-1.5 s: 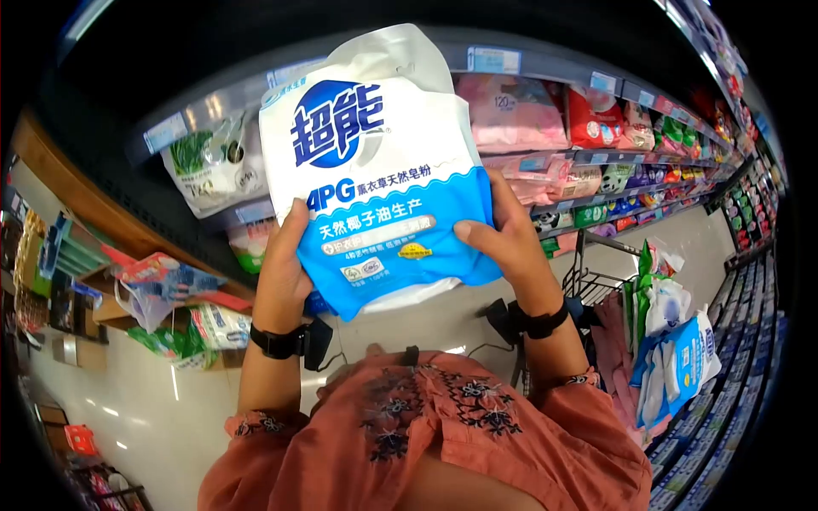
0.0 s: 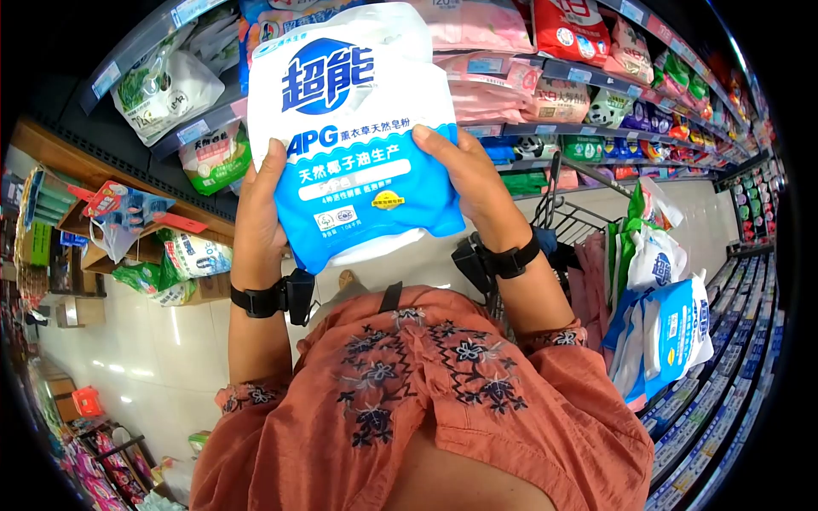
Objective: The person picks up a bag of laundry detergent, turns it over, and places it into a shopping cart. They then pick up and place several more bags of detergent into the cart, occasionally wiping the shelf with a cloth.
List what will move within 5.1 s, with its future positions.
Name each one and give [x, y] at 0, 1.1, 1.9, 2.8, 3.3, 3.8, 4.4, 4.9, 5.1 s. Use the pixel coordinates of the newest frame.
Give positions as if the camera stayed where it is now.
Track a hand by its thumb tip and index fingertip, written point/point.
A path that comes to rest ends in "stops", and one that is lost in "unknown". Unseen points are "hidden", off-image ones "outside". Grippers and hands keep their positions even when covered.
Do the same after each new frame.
white and blue detergent bag: [354, 141] [326, 165] [296, 155] [173, 232] [131, 208] [82, 57] [128, 2] [135, 10] [136, 9]
left hand: [277, 141]/[299, 128] [257, 191]/[265, 166] [260, 195]/[244, 172] [207, 190]/[263, 176] [163, 187]/[216, 170] [64, 86]/[85, 64] outside/[112, 1] [121, 38]/[130, 18] [118, 39]/[129, 19]
right hand: [419, 129]/[402, 129] [382, 141]/[372, 144] [339, 143]/[340, 137] [231, 350]/[167, 304] [202, 330]/[125, 292] unknown

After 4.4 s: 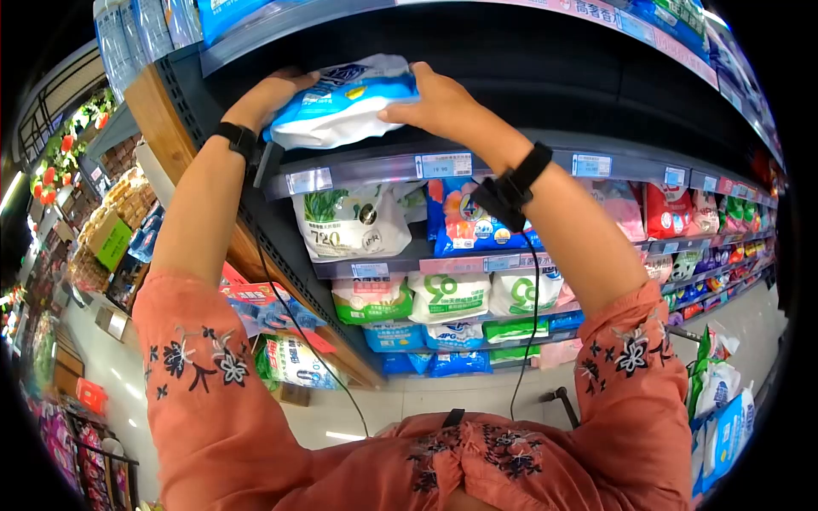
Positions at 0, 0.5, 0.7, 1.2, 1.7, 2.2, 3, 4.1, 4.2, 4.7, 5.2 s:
white and blue detergent bag: [343, 100] [344, 113] [337, 109] [333, 112] [337, 113] [338, 111] [428, 125] hidden hidden hidden hidden
white and blue detergent bag: [729, 434] [729, 434] [729, 434] [729, 434] [729, 434] [729, 434] [729, 434] hidden hidden hidden [708, 390]
left hand: [321, 73]/[310, 80] [332, 140]/[334, 119] [317, 135]/[325, 115] [313, 136]/[316, 114] [312, 124]/[312, 104] [361, 123]/[354, 101] [532, 294]/[538, 282] [738, 409]/[730, 409] [739, 411]/[732, 410] unknown
right hand: [383, 114]/[414, 78] [381, 124]/[377, 110] [369, 121]/[365, 107] [366, 119]/[358, 109] [367, 114]/[369, 97] [482, 156]/[476, 139] [612, 337]/[615, 324] unknown

